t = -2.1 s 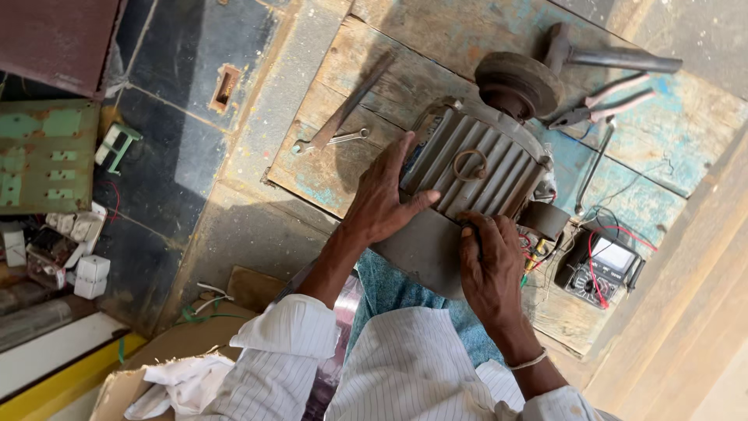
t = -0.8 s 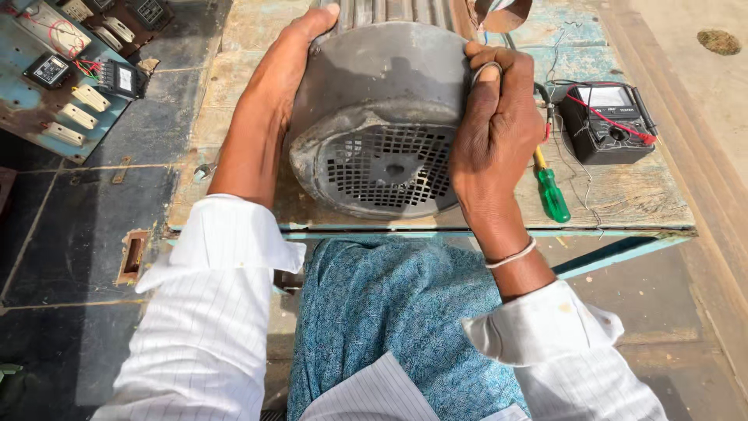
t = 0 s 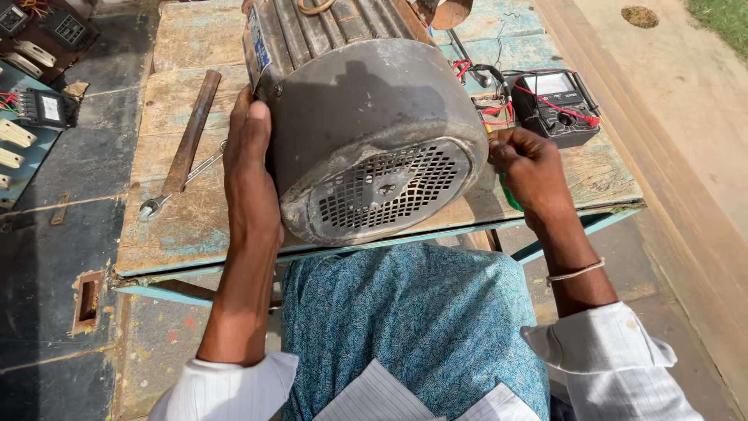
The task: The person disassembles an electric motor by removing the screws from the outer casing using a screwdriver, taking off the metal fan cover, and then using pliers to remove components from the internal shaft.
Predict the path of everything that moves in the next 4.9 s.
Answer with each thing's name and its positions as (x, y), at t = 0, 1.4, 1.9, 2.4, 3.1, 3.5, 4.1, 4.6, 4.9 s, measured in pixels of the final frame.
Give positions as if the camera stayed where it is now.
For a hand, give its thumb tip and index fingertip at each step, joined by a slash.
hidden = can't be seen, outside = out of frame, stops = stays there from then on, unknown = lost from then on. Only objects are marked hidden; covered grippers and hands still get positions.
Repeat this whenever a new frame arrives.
green-handled screwdriver with yellow shaft: (507, 187) (584, 134) outside outside (715, 21) (644, 139) (613, 144) (599, 144) (630, 171)
left hand: (267, 117)/(250, 92) (423, 235)/(429, 192) (479, 46)/(500, 15) (504, 69)/(494, 77) (609, 125)/(586, 144) (620, 62)/(623, 53) (615, 89)/(616, 85) (611, 128)/(617, 120) (610, 180)/(618, 165)
right hand: (494, 143)/(484, 147) (613, 110)/(651, 104) outside outside outside/(713, 7) (682, 121)/(643, 130) (637, 149)/(611, 149) (632, 158)/(615, 155) (713, 151)/(688, 155)

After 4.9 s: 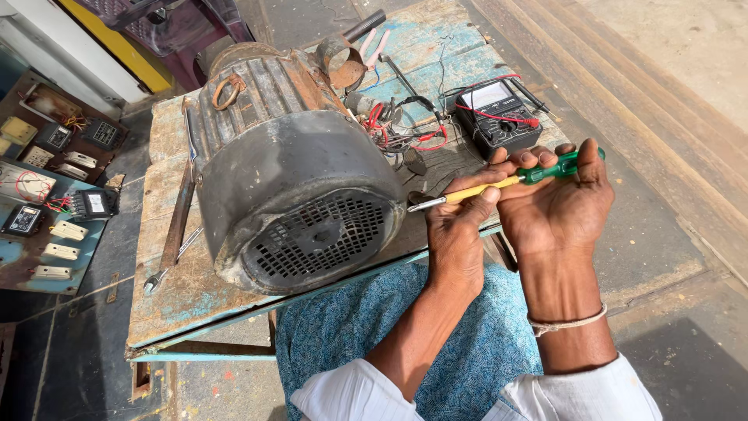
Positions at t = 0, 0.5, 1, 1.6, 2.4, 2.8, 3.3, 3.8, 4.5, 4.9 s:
green-handled screwdriver with yellow shaft: (518, 178) (509, 148) (510, 93) (427, 32) (422, 31) (409, 39) (414, 34) (422, 37) (413, 25) (413, 25)
left hand: (501, 191)/(504, 174) (490, 245)/(498, 245) (421, 148)/(428, 143) (384, 94)/(378, 110) (380, 100)/(377, 110) (376, 101)/(373, 110) (381, 100)/(380, 102) (382, 101)/(380, 107) (387, 94)/(377, 104) (388, 83)/(376, 102)
right hand: (599, 137)/(567, 150) (556, 86)/(514, 134) (621, 20)/(548, 88) outside outside outside outside outside outside outside

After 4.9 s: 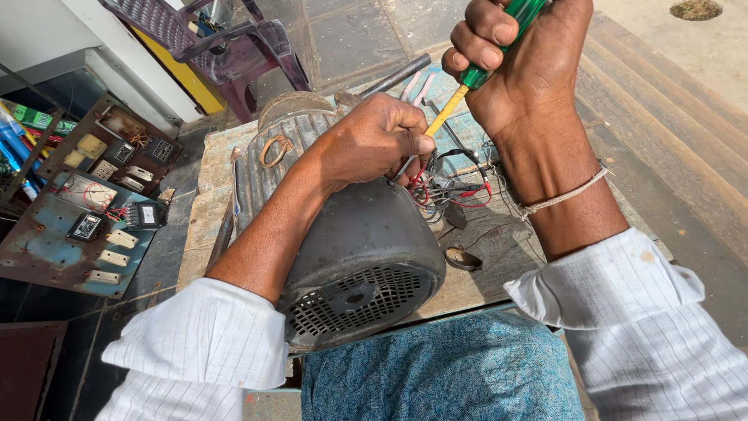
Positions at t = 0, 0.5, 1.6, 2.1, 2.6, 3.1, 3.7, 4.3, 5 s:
green-handled screwdriver with yellow shaft: (466, 85) (459, 84) (460, 83) (465, 87) (464, 87) (477, 96) (485, 104) (485, 96) (487, 104)
left hand: (435, 144)/(421, 162) (430, 150)/(416, 167) (428, 154)/(404, 170) (423, 156)/(411, 164) (426, 158)/(407, 173) (430, 159)/(421, 169) (435, 165)/(425, 172) (437, 164)/(418, 169) (438, 168)/(422, 174)
right hand: outside/(515, 28) outside/(492, 40) (432, 100)/(436, 112) (434, 107)/(430, 108) (431, 110)/(424, 109) outside/(529, 40) outside/(544, 50) outside/(551, 22) outside/(565, 44)

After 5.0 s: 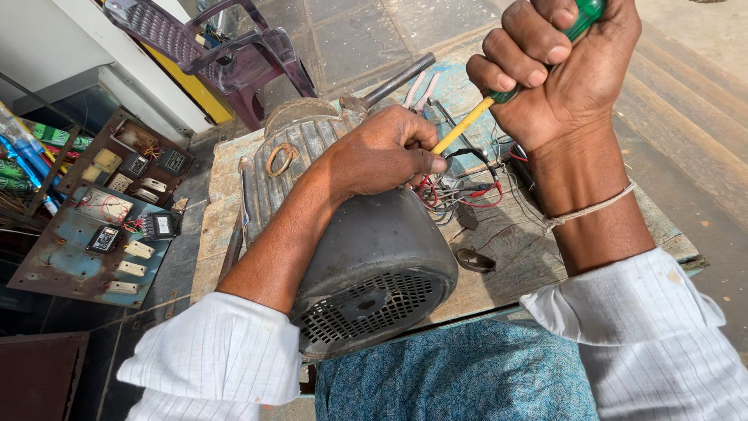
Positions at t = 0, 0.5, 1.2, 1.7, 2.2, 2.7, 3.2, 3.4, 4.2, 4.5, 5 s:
green-handled screwdriver with yellow shaft: (492, 99) (489, 101) (487, 89) (492, 88) (491, 91) (500, 94) (499, 93) (495, 89) (499, 85) (493, 90) (496, 92)
left hand: (444, 167)/(428, 173) (440, 166)/(426, 174) (440, 162)/(425, 172) (441, 161)/(422, 170) (442, 168)/(420, 172) (425, 185)/(422, 183) (406, 188)/(418, 191) (389, 180)/(416, 185) (400, 179)/(415, 183) stops
right hand: outside/(571, 34) outside/(560, 44) outside/(542, 27) outside/(556, 28) outside/(564, 38) outside/(567, 55) outside/(576, 50) outside/(573, 44) outside/(572, 50) outside/(565, 49) outside/(556, 49)

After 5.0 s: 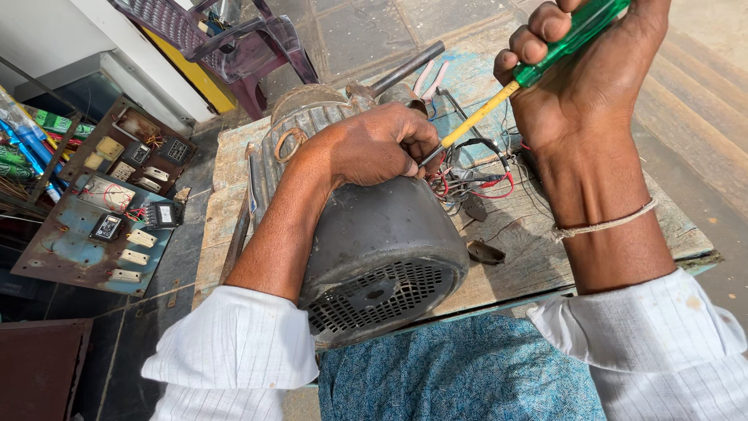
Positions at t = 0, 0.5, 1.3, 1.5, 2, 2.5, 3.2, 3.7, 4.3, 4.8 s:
green-handled screwdriver with yellow shaft: (518, 83) (514, 84) (541, 89) (533, 107) (516, 167) (502, 212) (629, 224) (640, 250) (484, 246) (277, 365)
left hand: (413, 173)/(432, 174) (417, 176)/(435, 172) (410, 173)/(432, 172) (412, 171)/(435, 174) (424, 172)/(431, 164) (430, 152)/(456, 131) (495, 222)/(549, 180) (382, 284)/(331, 221) (316, 322)/(237, 251) outside/(312, 365)
right hand: outside/(583, 39) outside/(601, 45) outside/(636, 52) outside/(604, 61) (456, 132)/(452, 164) (439, 174)/(429, 177) (538, 194)/(540, 198) (539, 229)/(546, 225) (431, 245)/(439, 237) (223, 364)/(242, 355)

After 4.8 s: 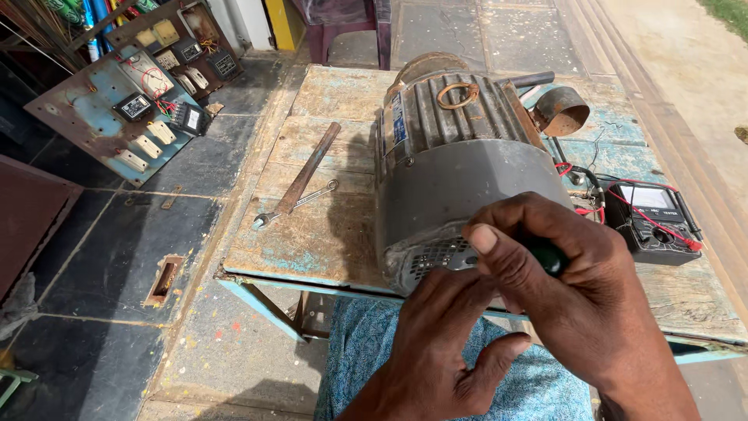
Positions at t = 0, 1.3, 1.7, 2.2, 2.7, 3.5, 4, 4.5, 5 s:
green-handled screwdriver with yellow shaft: (542, 257) (323, 98) (307, 99) (285, 90) (275, 72) (276, 97) (281, 98) (295, 106) (298, 104)
left hand: (519, 332)/(499, 280) (367, 128)/(378, 124) (363, 129)/(375, 114) (367, 130)/(384, 131) (370, 130)/(384, 129) (381, 137)/(391, 130) (377, 136)/(387, 130) (375, 138)/(384, 127) (376, 138)/(380, 126)
right hand: (480, 239)/(474, 243) outside/(268, 69) (192, 2)/(261, 87) outside/(236, 49) outside/(248, 67) (151, 4)/(244, 100) (138, 6)/(237, 107) (183, 18)/(236, 95) outside/(251, 95)

